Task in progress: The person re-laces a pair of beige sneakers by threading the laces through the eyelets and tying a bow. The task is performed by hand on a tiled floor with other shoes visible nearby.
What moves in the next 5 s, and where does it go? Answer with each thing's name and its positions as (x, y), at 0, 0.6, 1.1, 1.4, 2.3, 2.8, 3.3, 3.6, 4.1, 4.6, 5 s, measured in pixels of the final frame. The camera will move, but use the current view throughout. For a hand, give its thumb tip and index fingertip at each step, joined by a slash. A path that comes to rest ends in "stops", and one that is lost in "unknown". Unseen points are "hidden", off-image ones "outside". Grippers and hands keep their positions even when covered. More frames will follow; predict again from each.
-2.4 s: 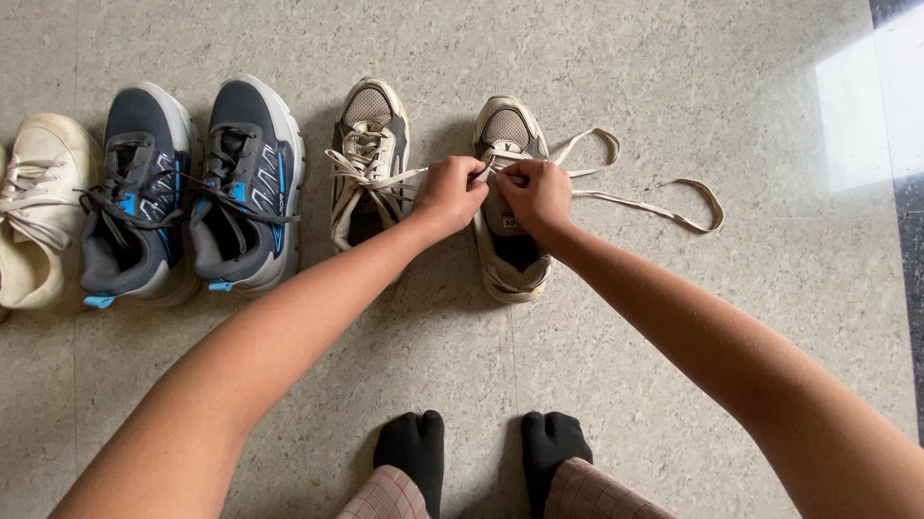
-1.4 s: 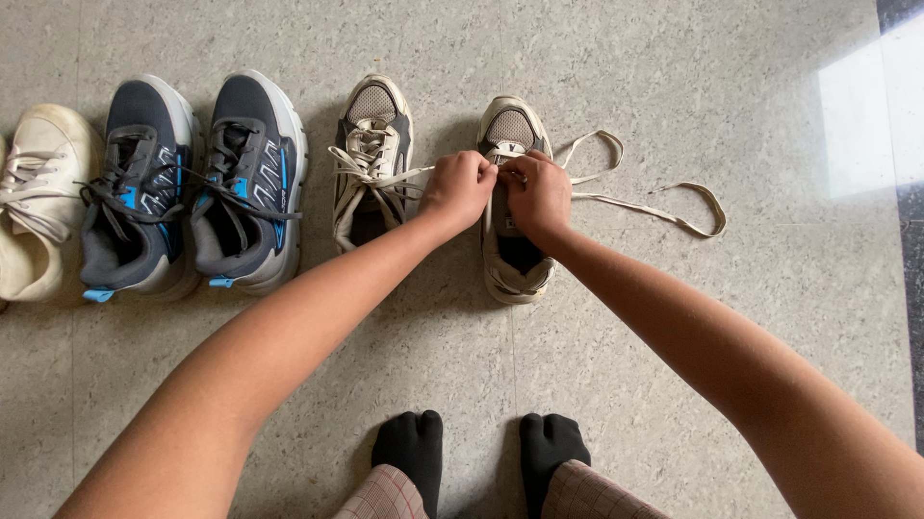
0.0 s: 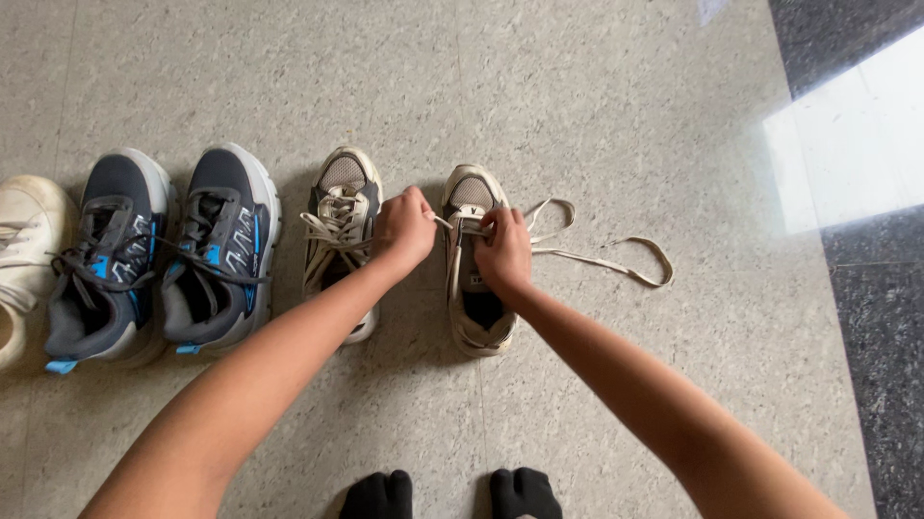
left hand: (429, 211)/(426, 219) (394, 194)/(393, 199) (440, 227)/(445, 218) (414, 212)/(428, 218) (357, 164)/(367, 167) (447, 216)/(448, 211) (396, 176)/(401, 181) (330, 119)/(333, 123) (432, 204)/(445, 213) (420, 208)/(446, 216) (431, 218)/(442, 226)
right hand: (482, 239)/(486, 224) (488, 237)/(496, 226) (476, 248)/(498, 238) stops

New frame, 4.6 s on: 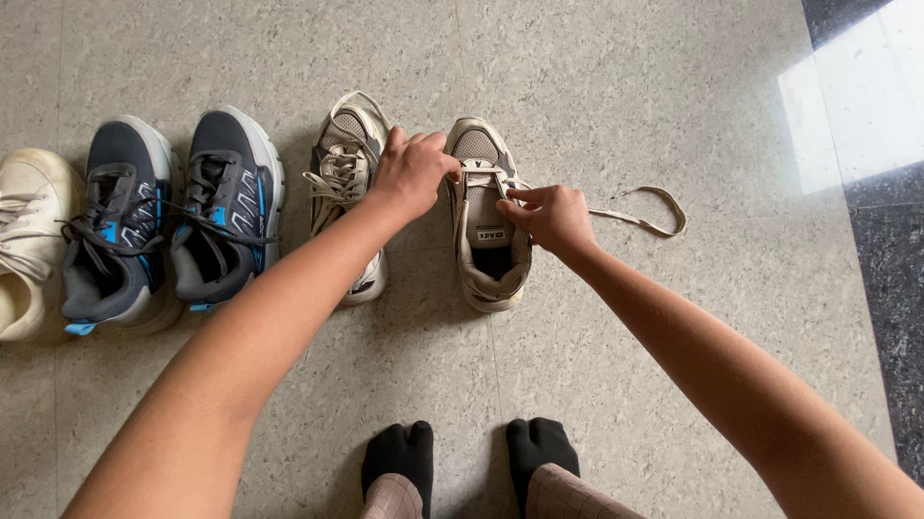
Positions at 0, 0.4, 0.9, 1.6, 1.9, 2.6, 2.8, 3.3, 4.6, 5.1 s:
beige shoelace: (481, 170) (479, 170) (485, 171) (502, 172) (531, 147) (529, 173) (518, 174) (507, 190) (481, 170) (481, 171)
left hand: (428, 171)/(455, 179) (440, 181)/(451, 188) (453, 182)/(452, 187) (493, 151)/(503, 151) (539, 140)/(541, 133) (526, 173)/(526, 175) (509, 183)/(506, 183) (495, 199)/(493, 199) (460, 203)/(459, 197) (468, 201)/(463, 197)
right hand: (502, 209)/(509, 198) (505, 199)/(505, 197) (537, 178)/(527, 175) (552, 132)/(546, 136) (553, 119)/(547, 126) (626, 47)/(609, 71) outside/(680, 6) outside (478, 202)/(482, 194) (480, 200)/(480, 194)

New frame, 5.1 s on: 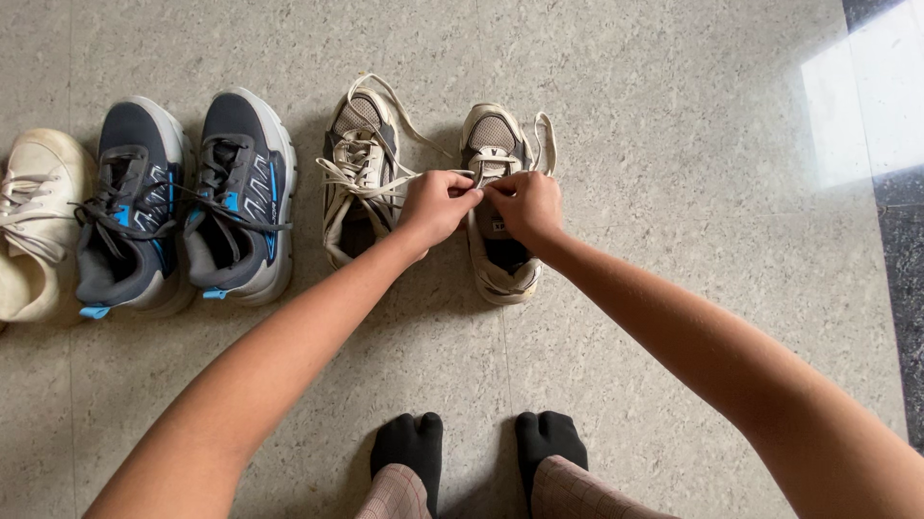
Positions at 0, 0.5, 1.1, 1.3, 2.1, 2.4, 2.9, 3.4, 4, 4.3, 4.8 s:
left hand: (478, 193)/(473, 188) (468, 183)/(464, 186) (451, 170)/(448, 180) (434, 159)/(436, 171) (385, 116)/(385, 125) (464, 179)/(463, 174) (462, 160)/(460, 162) (439, 153)/(436, 159) (324, 90)/(326, 98) (380, 125)/(389, 103) (450, 170)/(458, 178)
right hand: (490, 191)/(491, 186) (492, 195)/(493, 173) (508, 207)/(526, 187) (508, 208)/(527, 187) (506, 204)/(525, 182) (511, 219)/(527, 184) stops

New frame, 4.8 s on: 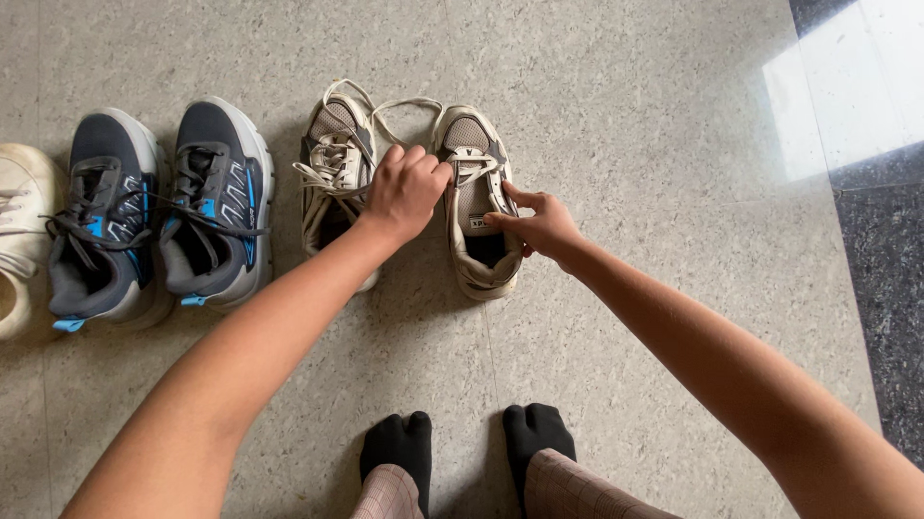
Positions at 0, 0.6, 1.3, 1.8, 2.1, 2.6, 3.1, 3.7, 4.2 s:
beige shoelace: (468, 160) (461, 160) (464, 157) (458, 155) (461, 156) (476, 151) (481, 146) (453, 146) (453, 148)
left hand: (426, 172)/(435, 180) (386, 143)/(394, 145) (420, 167)/(442, 178) (437, 174)/(426, 149) (450, 124)/(456, 98) (503, 128)/(510, 123) (487, 142)/(484, 153) (412, 143)/(412, 162) (374, 127)/(377, 142)
right hand: (486, 222)/(503, 186) (484, 221)/(503, 185) (482, 220)/(501, 183) (482, 215)/(502, 179) (492, 177)/(491, 167) (520, 90)/(502, 117) (575, 68)/(574, 74) (653, 53)/(630, 60) (642, 85)/(618, 86)

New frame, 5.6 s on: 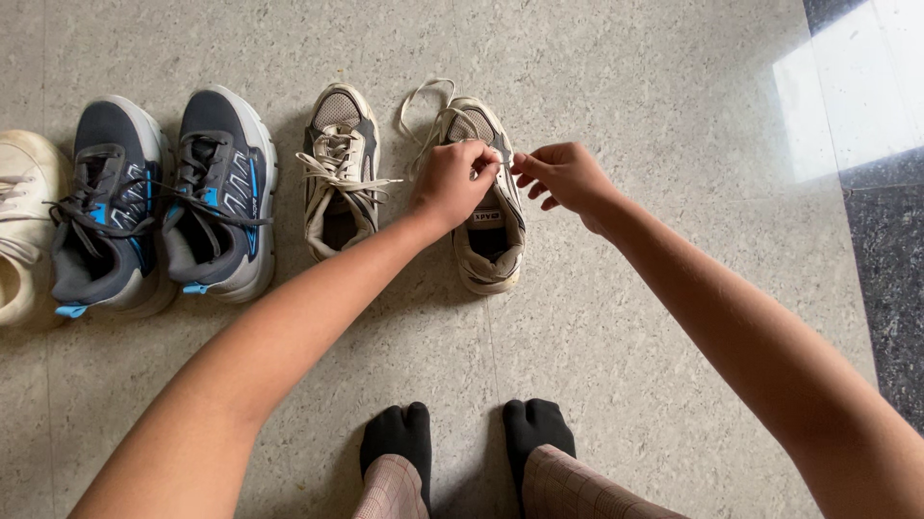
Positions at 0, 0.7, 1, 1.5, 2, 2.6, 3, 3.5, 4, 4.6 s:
left hand: (498, 163)/(497, 165) (484, 177)/(482, 183) (485, 179)/(484, 183) (483, 176)/(485, 180) (488, 176)/(487, 176) (485, 179)/(486, 177) (487, 188)/(487, 183) (491, 179)/(491, 183) (497, 191)/(497, 180) (493, 217)/(473, 148)
right hand: (516, 157)/(516, 179) (516, 199)/(514, 191) (517, 197)/(514, 195) (514, 197)/(514, 194) (514, 198)/(512, 197) (512, 203)/(513, 200) (510, 211)/(507, 202) (507, 207)/(510, 203) (528, 168)/(525, 162) (516, 175)/(518, 176)

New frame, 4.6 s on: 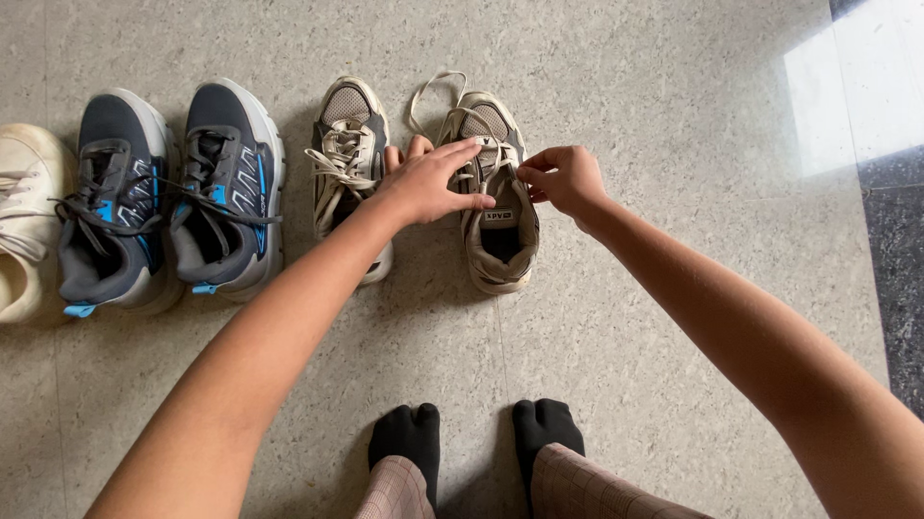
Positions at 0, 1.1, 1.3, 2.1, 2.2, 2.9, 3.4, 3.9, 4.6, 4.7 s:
right hand: (521, 172)/(523, 173) (543, 155)/(542, 163) (551, 154)/(549, 160) (599, 126)/(594, 135) (607, 120)/(602, 129) (615, 142)/(617, 136) (520, 168)/(523, 161) (536, 160)/(541, 163) (635, 124)/(639, 126) (630, 128)/(633, 131)

